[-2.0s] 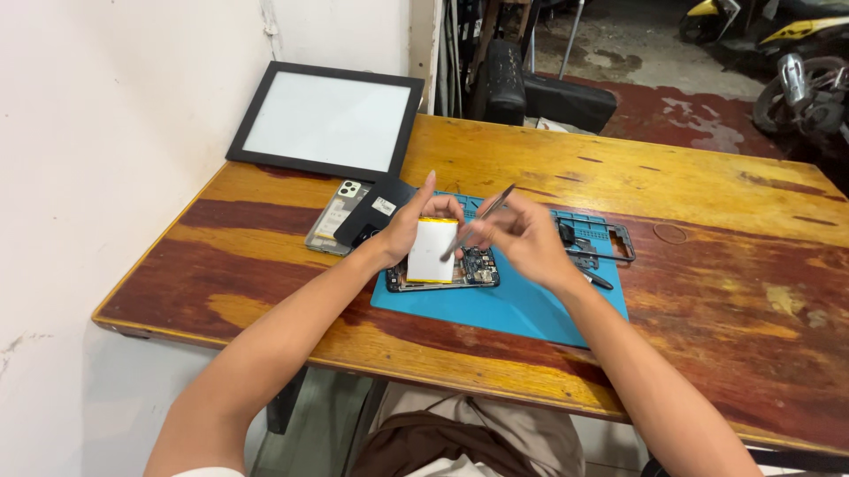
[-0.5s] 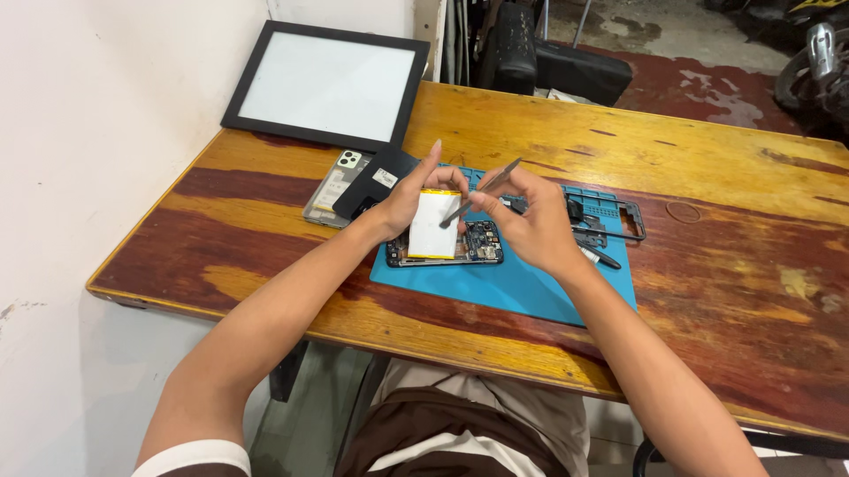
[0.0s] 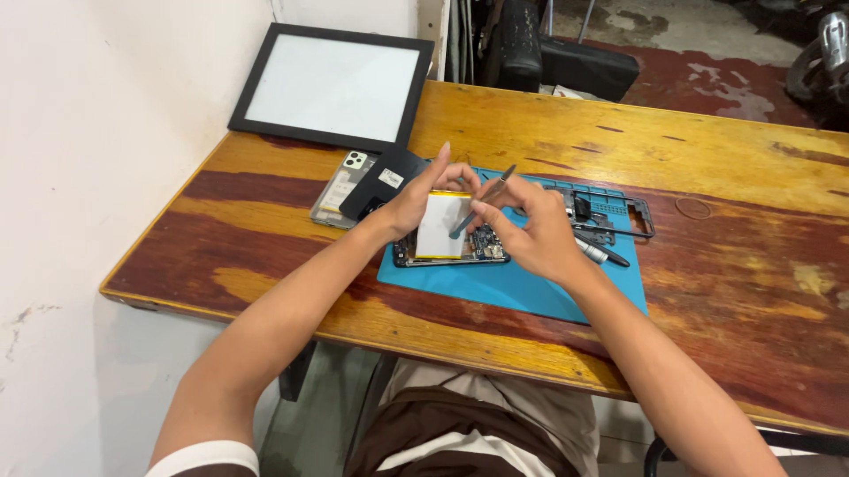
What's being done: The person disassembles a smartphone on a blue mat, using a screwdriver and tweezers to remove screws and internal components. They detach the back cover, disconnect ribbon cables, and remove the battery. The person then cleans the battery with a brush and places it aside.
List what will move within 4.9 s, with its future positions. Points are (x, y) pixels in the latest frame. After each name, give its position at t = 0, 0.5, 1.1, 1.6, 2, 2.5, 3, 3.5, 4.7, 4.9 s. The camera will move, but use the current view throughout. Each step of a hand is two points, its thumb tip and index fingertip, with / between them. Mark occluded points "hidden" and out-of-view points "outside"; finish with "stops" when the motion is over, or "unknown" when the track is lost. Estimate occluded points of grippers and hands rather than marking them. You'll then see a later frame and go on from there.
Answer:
white phone battery with yellow edges: (443, 225) (443, 226) (442, 229) (440, 230) (453, 208) (441, 188) (441, 204) stops
flat metal pry tool: (483, 201) (471, 203) (478, 200) (462, 215) (525, 182) (537, 184) (486, 174) (500, 211) (511, 202) (518, 188)
left hand: (442, 145)/(477, 195) (431, 139)/(486, 199) (428, 143)/(485, 203) (439, 146)/(487, 209) (444, 149)/(469, 162) (453, 143)/(452, 155) (429, 135)/(462, 171) (423, 133)/(465, 170) (426, 133)/(470, 173) (427, 135)/(471, 173)
right hand: (477, 209)/(479, 199) (476, 203)/(474, 194) (478, 200)/(476, 193) (464, 216)/(464, 211) (533, 157)/(525, 174) (536, 160)/(521, 164) (492, 197)/(485, 184) (496, 207)/(513, 226) (504, 195)/(527, 212) (513, 186)/(533, 202)

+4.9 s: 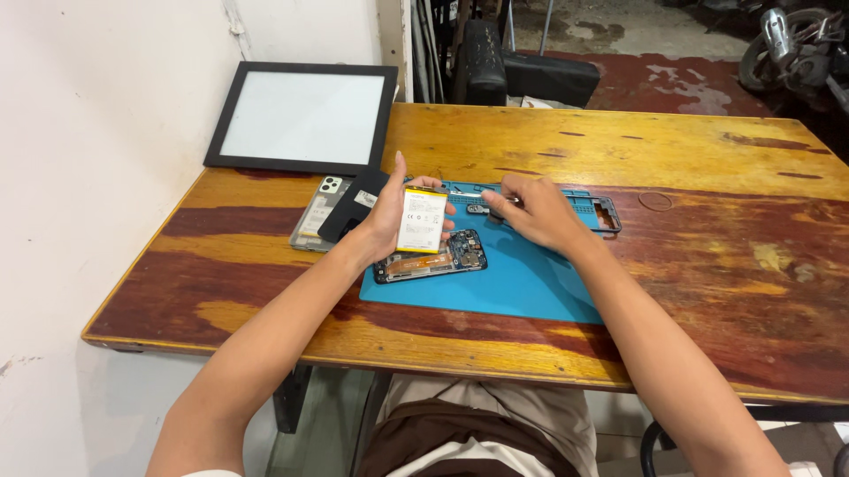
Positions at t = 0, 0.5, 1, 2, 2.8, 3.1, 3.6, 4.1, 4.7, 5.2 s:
flat metal pry tool: (491, 197) (480, 202) (478, 204) (484, 206) (485, 211) (489, 211) (486, 215) (487, 211) (480, 214) (488, 212)
left hand: (399, 155)/(445, 187) (403, 157)/(444, 190) (404, 158)/(442, 189) (403, 156)/(441, 186) (403, 155)/(442, 187) (407, 155)/(438, 188) (420, 162)/(449, 190) stops
right hand: (486, 196)/(507, 209) (486, 206)/(492, 209) (482, 207)/(488, 209) (483, 211)/(491, 210) (482, 217)/(501, 221) (488, 214)/(511, 228) (473, 221)/(522, 237) stops

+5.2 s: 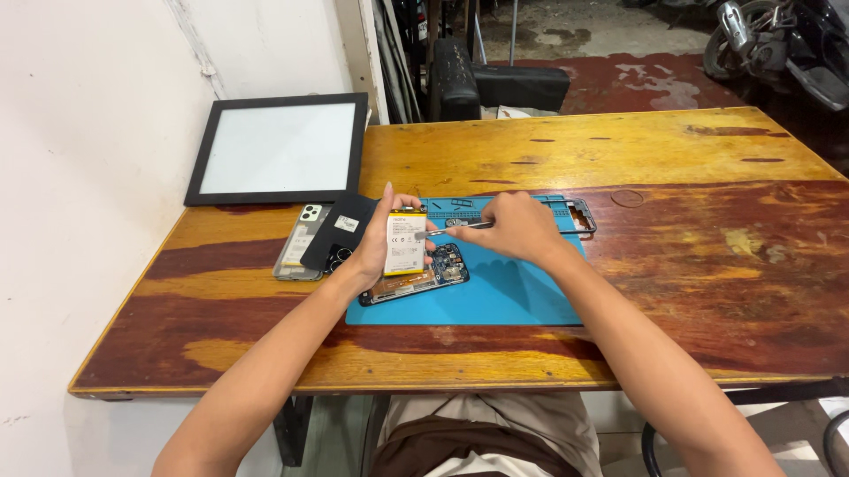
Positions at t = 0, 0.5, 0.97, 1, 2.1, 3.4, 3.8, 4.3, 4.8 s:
white phone battery with yellow edges: (405, 244) (405, 243) (403, 244) (404, 245) (406, 246) (407, 245) (406, 246) (398, 244) (403, 275)
flat metal pry tool: (462, 228) (458, 231) (456, 230) (451, 232) (451, 226) (452, 227) (446, 205) (478, 194) (468, 217)
left hand: (385, 187)/(419, 209) (387, 187)/(418, 208) (383, 187)/(418, 209) (382, 186)/(419, 209) (380, 191)/(422, 209) (381, 191)/(423, 211) (381, 183)/(423, 214) (408, 205)/(417, 220) (427, 238)/(416, 262)
right hand: (451, 235)/(499, 242) (450, 238)/(500, 247) (443, 239)/(491, 251) (441, 240)/(489, 254) (446, 231)/(496, 253) (446, 232)/(494, 255) (451, 210)/(441, 222) (483, 195)/(467, 163) (459, 220)/(447, 192)

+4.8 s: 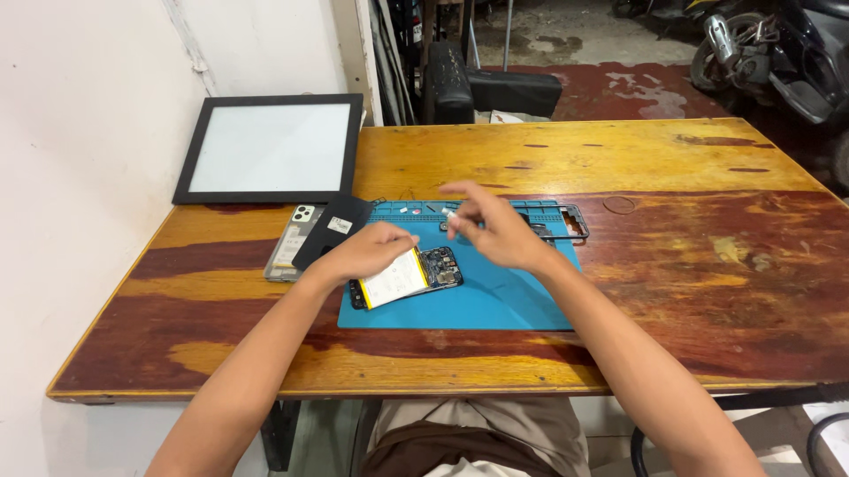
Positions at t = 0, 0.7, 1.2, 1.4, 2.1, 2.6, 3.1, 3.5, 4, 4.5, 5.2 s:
white phone battery with yellow edges: (394, 277) (411, 253) stops
left hand: (418, 240)/(408, 265) (412, 218)/(415, 227) (419, 227)/(416, 225) (423, 239)/(419, 227) (425, 240)/(422, 224) (424, 240)/(420, 225) (425, 240)/(422, 224) (424, 241)/(421, 223) (425, 241)/(421, 225) (422, 241)/(417, 225) (428, 239)/(414, 217)
right hand: (451, 223)/(439, 195) (437, 234)/(436, 229) (435, 233)/(456, 255) (434, 235)/(461, 256) (435, 236)/(459, 259) (436, 238)/(458, 259) (435, 237)/(456, 258) (434, 237)/(445, 233) (430, 236)/(442, 221) (437, 236)/(450, 219) (458, 193)/(457, 202)

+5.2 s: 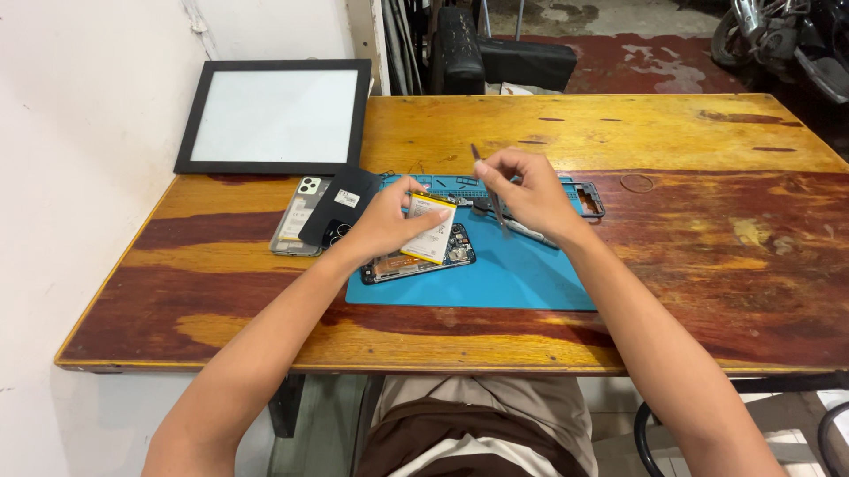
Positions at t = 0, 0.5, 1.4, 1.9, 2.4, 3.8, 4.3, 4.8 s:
flat metal pry tool: (490, 191) (486, 184) (492, 169) (490, 172) (476, 188) (464, 195) (459, 198) (436, 221)
left hand: (443, 215)/(429, 192) (447, 219)/(428, 192) (450, 220)/(428, 194) (449, 218)/(430, 197) (447, 218)/(428, 194) (403, 168)/(452, 198) (394, 168)/(452, 205) (390, 168)/(444, 190)
right hand: (478, 167)/(475, 177) (490, 148)/(495, 162) (498, 141)/(494, 144) (489, 151)/(496, 158) (473, 165)/(487, 174) (482, 159)/(470, 180) (474, 170)/(465, 183) (450, 194)/(442, 204)

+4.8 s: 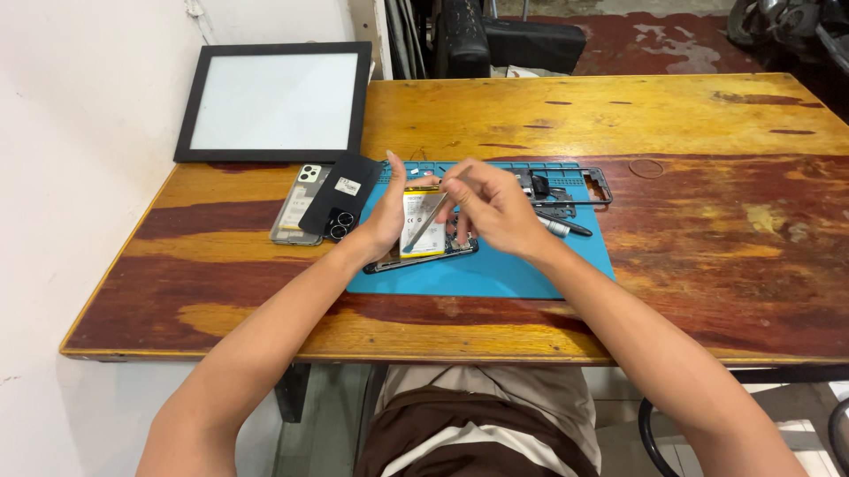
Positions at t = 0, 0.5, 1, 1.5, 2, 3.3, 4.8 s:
white phone battery with yellow edges: (423, 223) (421, 224) (423, 223) (426, 226) (458, 227) (430, 208) (408, 191)
flat metal pry tool: (436, 211) (441, 197) (447, 195) (470, 173) (509, 203) (516, 238) (467, 130)
left hand: (389, 157)/(446, 179) (384, 159)/(440, 183) (381, 159)/(450, 190) (394, 163)/(434, 201) (456, 208)/(451, 198) (437, 181)/(437, 188) (377, 145)/(430, 165)
right hand: (451, 183)/(443, 193) (453, 173)/(445, 180) (461, 171)/(452, 181) (499, 144)/(485, 158) (484, 158)/(498, 185) (502, 233)/(508, 228) (475, 144)/(465, 120)

